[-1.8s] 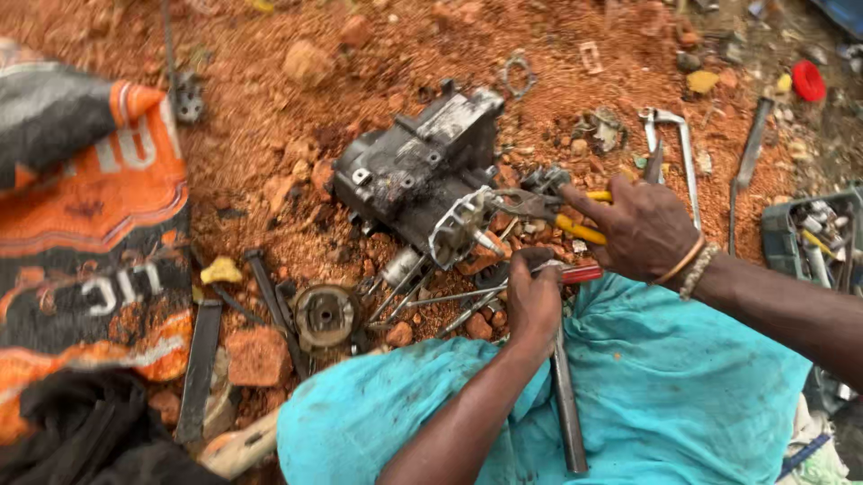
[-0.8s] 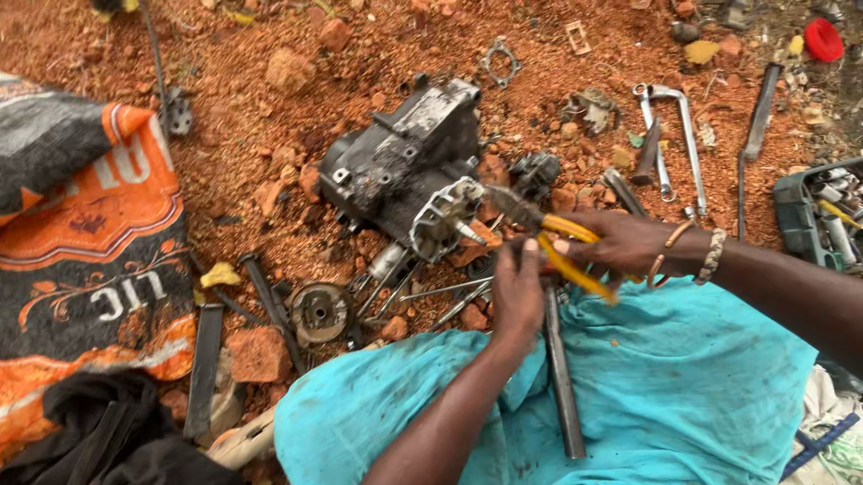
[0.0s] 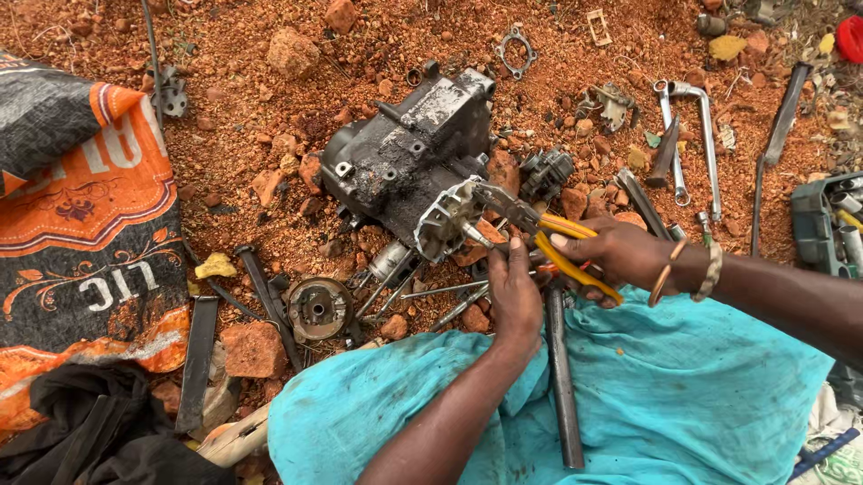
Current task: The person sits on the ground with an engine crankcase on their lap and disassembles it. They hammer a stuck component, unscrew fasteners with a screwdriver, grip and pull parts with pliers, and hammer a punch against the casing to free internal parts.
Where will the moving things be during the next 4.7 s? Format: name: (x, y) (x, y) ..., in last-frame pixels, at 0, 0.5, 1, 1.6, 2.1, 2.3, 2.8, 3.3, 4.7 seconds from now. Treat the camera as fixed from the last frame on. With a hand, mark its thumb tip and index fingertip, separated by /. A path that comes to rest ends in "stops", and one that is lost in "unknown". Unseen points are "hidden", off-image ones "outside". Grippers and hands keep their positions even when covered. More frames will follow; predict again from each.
yellow-handled pliers: (539, 228) (548, 221) (550, 207) (551, 211) (557, 206) (548, 220) (553, 220) (552, 220) (559, 225)
left hand: (514, 242)/(520, 236) (524, 242)/(537, 241) (527, 242)/(538, 242) (533, 243)/(540, 241) (542, 241)/(544, 246) (539, 242)/(547, 251) (543, 247)/(548, 252) (544, 246)/(550, 251) (536, 223)/(553, 222)
right hand: (553, 243)/(550, 262) (556, 245)/(555, 239) (568, 238)/(565, 187) (566, 242)/(558, 199) (574, 236)/(577, 187) (555, 242)/(547, 237) (560, 244)/(553, 230) (559, 249)/(548, 217) (568, 261)/(589, 253)

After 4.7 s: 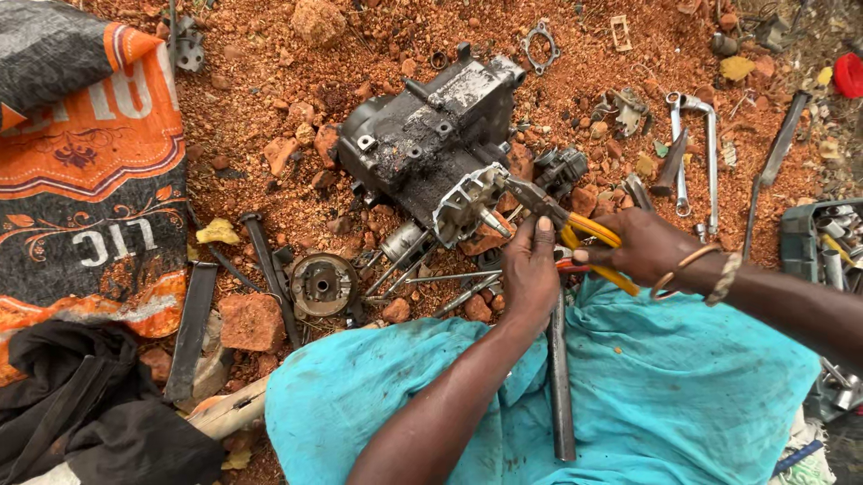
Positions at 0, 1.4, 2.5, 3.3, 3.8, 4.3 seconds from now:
yellow-handled pliers: (566, 224) (565, 211) (546, 229) (551, 225) stops
left hand: (545, 219)/(560, 220) (553, 218)/(558, 215) (529, 223)/(547, 231) (534, 220)/(554, 236) (516, 221)/(546, 229) (515, 220)/(548, 223)
right hand: (572, 259)/(592, 254) (575, 242)/(573, 195) (570, 247)/(556, 258) (562, 248)/(554, 245) (560, 249)/(552, 219) (577, 240)/(573, 198)

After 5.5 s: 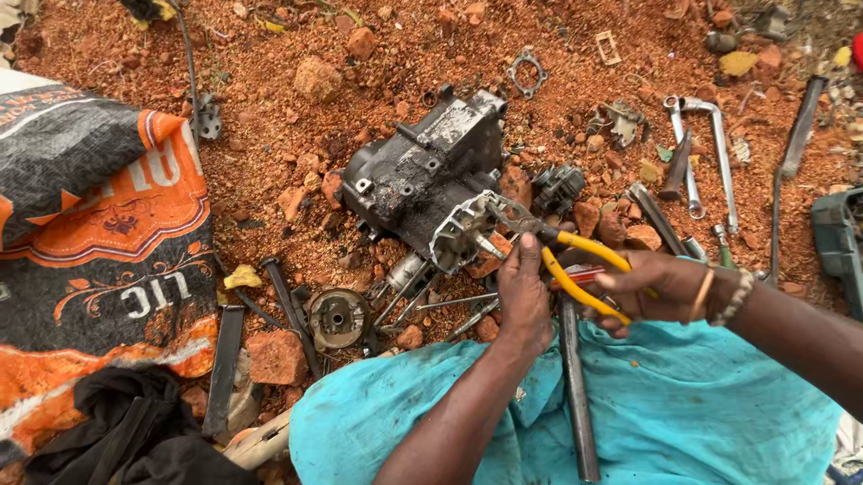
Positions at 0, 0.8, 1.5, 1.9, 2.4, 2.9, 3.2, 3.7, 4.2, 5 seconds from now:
yellow-handled pliers: (552, 244) (558, 245) (564, 239) (573, 248) (564, 248) (560, 252) (559, 240) (553, 250) stops
left hand: (524, 237)/(554, 232) (558, 207)/(570, 220) (581, 230)/(583, 233) (581, 224)/(578, 242) (575, 230)/(571, 244) (571, 226)/(568, 244) (575, 223)/(575, 228) (556, 216)/(564, 229) (566, 221)/(574, 227) (562, 219)/(567, 241)
right hand: (593, 278)/(557, 270) (584, 309)/(589, 291) (599, 283)/(589, 253) (602, 296)/(608, 263) (588, 302)/(597, 259) (592, 262)/(568, 273) (591, 264)/(592, 237) (598, 275)/(569, 281) (585, 286)/(604, 235) (611, 288)/(585, 278)

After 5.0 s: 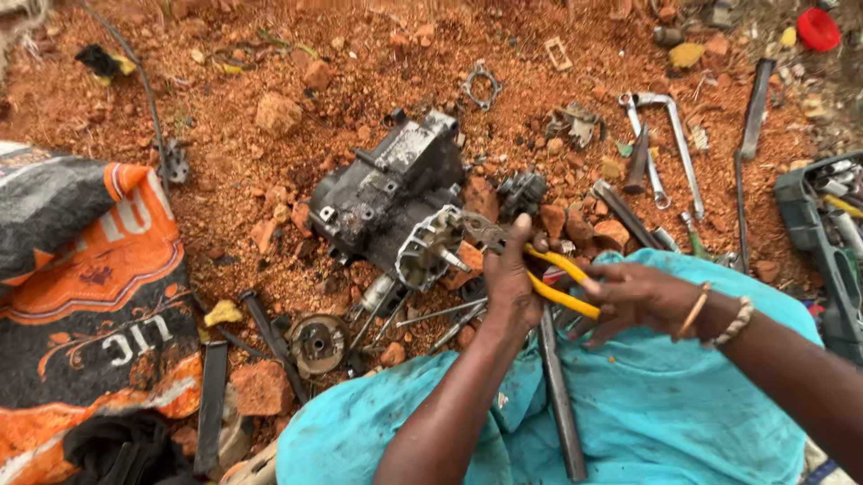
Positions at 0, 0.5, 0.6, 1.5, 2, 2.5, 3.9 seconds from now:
yellow-handled pliers: (526, 252) (448, 251) (357, 256) (294, 260) (296, 258) (298, 255) (303, 254)
left hand: (526, 223)/(534, 243) (444, 237)/(456, 231) (349, 235)/(361, 229) (269, 221)/(296, 238) (270, 221)/(300, 238) (270, 219)/(302, 239) (276, 219)/(309, 237)
right hand: (578, 287)/(557, 277) (481, 235)/(488, 214) (458, 234)/(468, 215) stops

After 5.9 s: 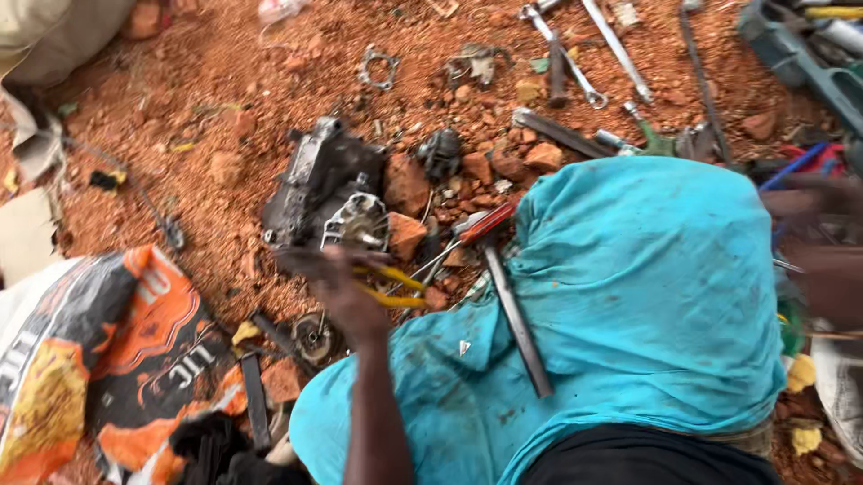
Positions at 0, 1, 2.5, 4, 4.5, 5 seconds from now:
yellow-handled pliers: (351, 272) (518, 129) (514, 137) stops
left hand: (331, 252)/(358, 256) (346, 314)/(318, 292) (358, 304)/(325, 282) (300, 278)/(291, 276) unknown
right hand: (645, 255)/(722, 153) (484, 176)/(485, 146) (381, 230)/(388, 217) (606, 97)/(597, 80) (691, 113)/(699, 104) (697, 242)/(719, 195)

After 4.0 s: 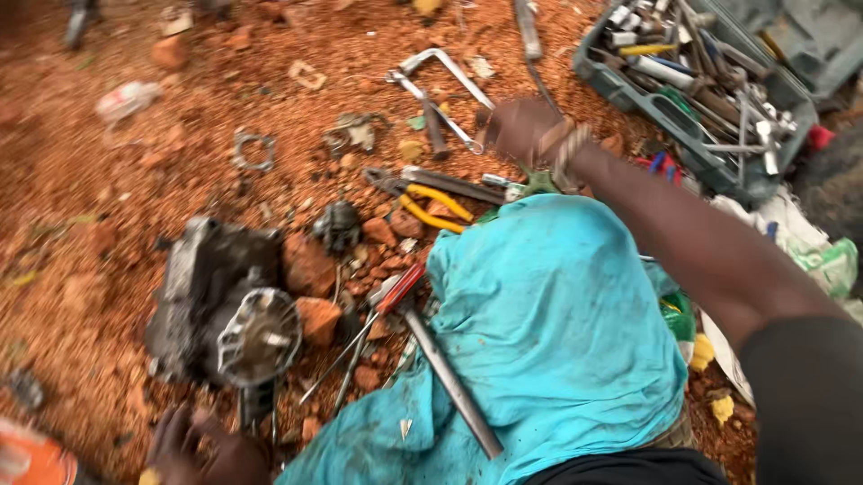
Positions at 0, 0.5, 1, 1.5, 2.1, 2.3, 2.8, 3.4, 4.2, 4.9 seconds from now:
red-handled screwdriver: (374, 317) (374, 317) (374, 317) (374, 317) (375, 308) (373, 306) (449, 146) stops
steel-handled hammer: (442, 370) (442, 370) (442, 370) (442, 370) (442, 370) (442, 370) (442, 370) (452, 348) (480, 336) (480, 344)
metal punch rod: (355, 360) (355, 360) (355, 360) (355, 360) (354, 348) (357, 339) (357, 328) (331, 317) (350, 314) (350, 309)
right hand: (483, 141)/(472, 127) (559, 142)/(563, 133) (594, 252)/(600, 207) (585, 242)/(585, 209) (538, 261)/(533, 250) (407, 308)/(379, 292) (446, 301)/(445, 284) (409, 316)/(408, 275) (427, 300)/(425, 307) (431, 299)/(424, 306)

